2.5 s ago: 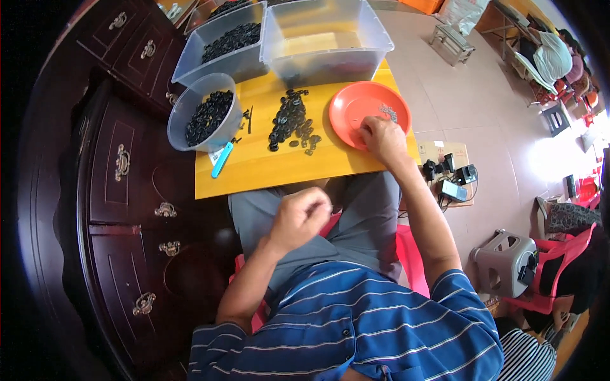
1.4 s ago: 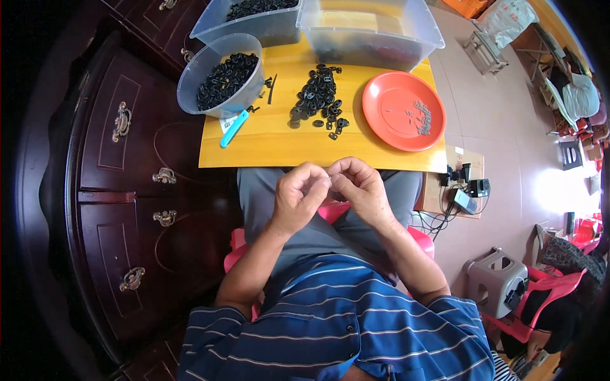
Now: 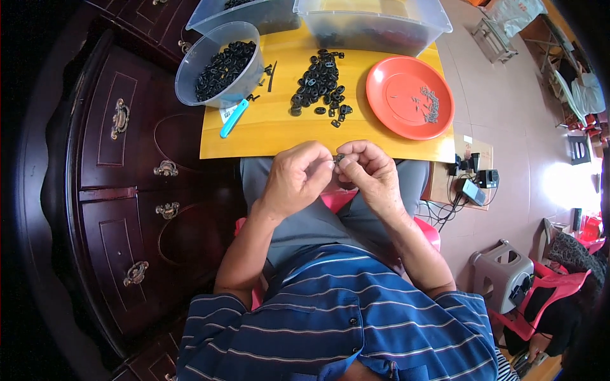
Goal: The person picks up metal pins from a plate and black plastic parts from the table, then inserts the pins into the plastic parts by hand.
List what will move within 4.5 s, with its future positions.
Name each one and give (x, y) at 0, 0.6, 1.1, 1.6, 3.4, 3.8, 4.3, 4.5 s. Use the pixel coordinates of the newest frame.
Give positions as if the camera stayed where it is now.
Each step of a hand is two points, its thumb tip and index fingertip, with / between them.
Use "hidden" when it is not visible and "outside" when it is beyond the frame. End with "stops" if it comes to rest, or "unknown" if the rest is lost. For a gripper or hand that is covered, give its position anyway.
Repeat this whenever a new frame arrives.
small black plastic insert: (339, 157) (337, 159) (337, 158) (350, 149) (368, 138) (366, 136) (354, 147) (353, 147)
small metal pin: (335, 159) hidden hidden (344, 147) hidden hidden (348, 146) (347, 147)
black oval plastic part: hidden hidden hidden hidden hidden (371, 179) (336, 143) (337, 144)
left hand: (328, 163)/(325, 164) (328, 162)/(324, 165) (329, 161)/(326, 163) (326, 143)/(324, 135) (380, 189)/(377, 181) (369, 182)/(372, 171) (333, 144)/(333, 131) (332, 145)/(337, 134)
right hand: (345, 161)/(340, 151) (342, 162)/(337, 154) (341, 163)/(337, 158) (355, 152)/(350, 145) (373, 142)/(371, 138) (371, 140)/(368, 135) (359, 150)/(357, 144) (355, 152)/(354, 145)

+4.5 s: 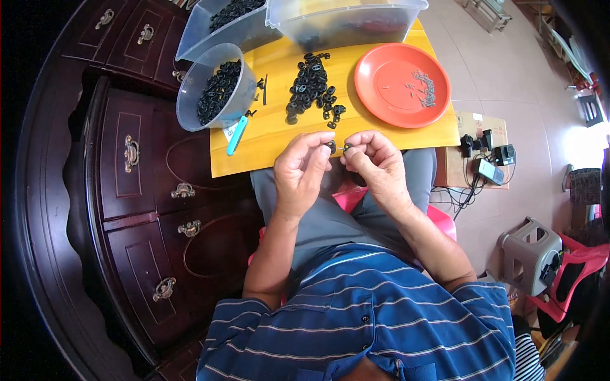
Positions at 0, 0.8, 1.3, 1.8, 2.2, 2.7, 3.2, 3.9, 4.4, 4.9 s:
black oval plastic part: (331, 147) (339, 149) (342, 146) (348, 146) stops
left hand: (326, 148)/(330, 137) (332, 150)/(338, 140) (340, 153)/(343, 136) (352, 155)/(351, 134) (355, 154)/(354, 135) (352, 153)/(352, 132) (352, 151)/(353, 135) (354, 155)/(351, 137) (352, 154)/(350, 137) (356, 152)/(355, 134)
right hand: (351, 151)/(349, 144) (348, 153)/(345, 146) (350, 148)/(345, 151) (359, 141)/(352, 144) stops

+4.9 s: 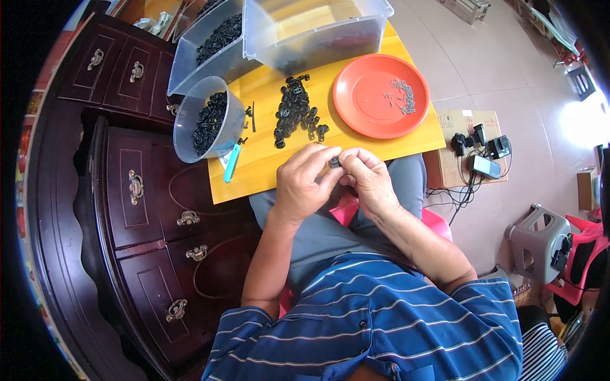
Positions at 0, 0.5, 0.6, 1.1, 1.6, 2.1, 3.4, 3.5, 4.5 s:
left hand: (340, 169)/(336, 152) (337, 166)/(336, 152) (337, 165)/(336, 152) (338, 162)/(336, 150) (335, 170)/(334, 156) (214, 80)/(213, 68) (318, 137)/(318, 128) (319, 137)/(318, 127) (319, 140)/(319, 137)
right hand: (345, 155)/(341, 162) (345, 156)/(340, 162) (345, 157)/(341, 162) (346, 154)/(342, 159) (343, 158)/(340, 165) (329, 170)/(324, 174) (327, 172)/(322, 174) (326, 172)/(322, 174) (333, 162)/(330, 163)

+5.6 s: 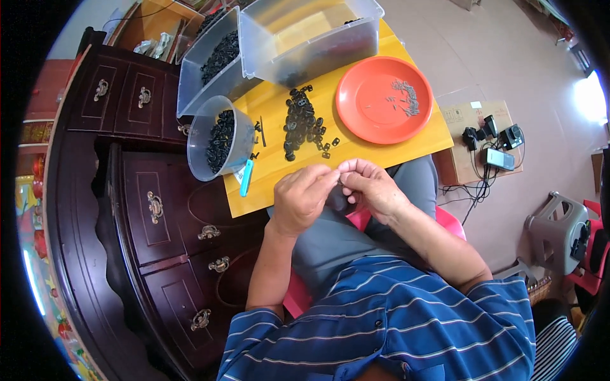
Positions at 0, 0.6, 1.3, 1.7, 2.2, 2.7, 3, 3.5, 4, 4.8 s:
left hand: (331, 182)/(334, 174) (310, 161)/(310, 153) (369, 127)/(367, 122) (376, 123)/(372, 120) (369, 123)/(368, 118) (321, 176)/(323, 173) (328, 187)/(329, 183) (329, 182)/(329, 177) (324, 185)/(321, 175) (326, 183)/(320, 171)
right hand: (343, 175)/(340, 171) (340, 176)/(336, 176) (335, 178)/(329, 179) (336, 176)/(331, 177) (337, 176)/(335, 177) stops

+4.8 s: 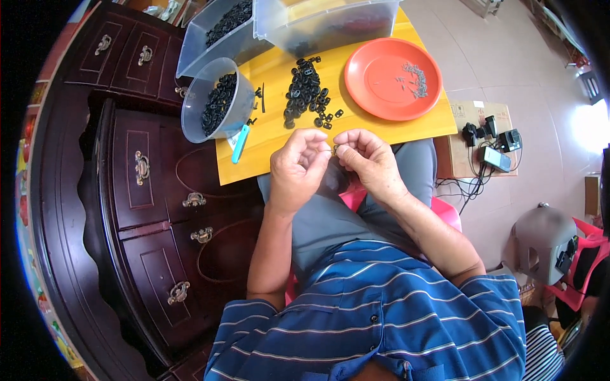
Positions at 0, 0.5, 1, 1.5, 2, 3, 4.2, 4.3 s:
small metal pin: (331, 151) (332, 152) (337, 141) (338, 141) (338, 141) (336, 144) hidden hidden
black oval plastic part: (318, 122) (318, 122) (318, 122) (317, 122) (319, 127) (325, 143) (338, 143) (338, 143)
left hand: (326, 151)/(321, 138) (327, 156)/(323, 141) (317, 139)/(313, 120) (319, 128)/(316, 121) (315, 128)/(311, 127) (327, 154)/(324, 135) (342, 155)/(340, 127) (342, 154)/(340, 126)

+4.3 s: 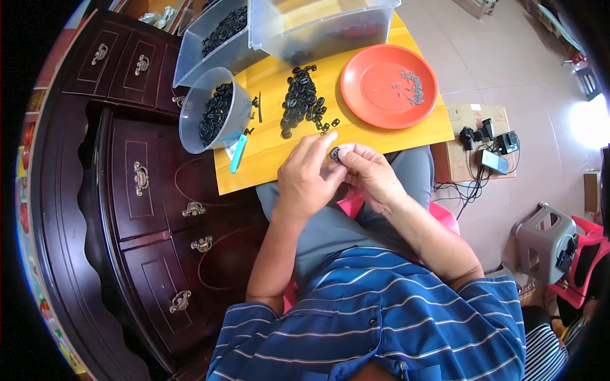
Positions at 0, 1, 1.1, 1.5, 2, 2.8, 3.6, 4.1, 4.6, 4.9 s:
left hand: (339, 163)/(337, 136) (340, 154)/(342, 142) (340, 154)/(343, 141) (341, 156)/(343, 142) (341, 155)/(342, 140) (284, 136)/(286, 131) (302, 139)/(300, 122) (315, 129)/(314, 112) (310, 128)/(309, 115) (309, 128)/(309, 119)
right hand: (342, 151)/(334, 154) (348, 146)/(341, 150) (348, 146)/(341, 149) (351, 147)/(344, 151) (351, 145)/(346, 149) (340, 158)/(335, 154) stops

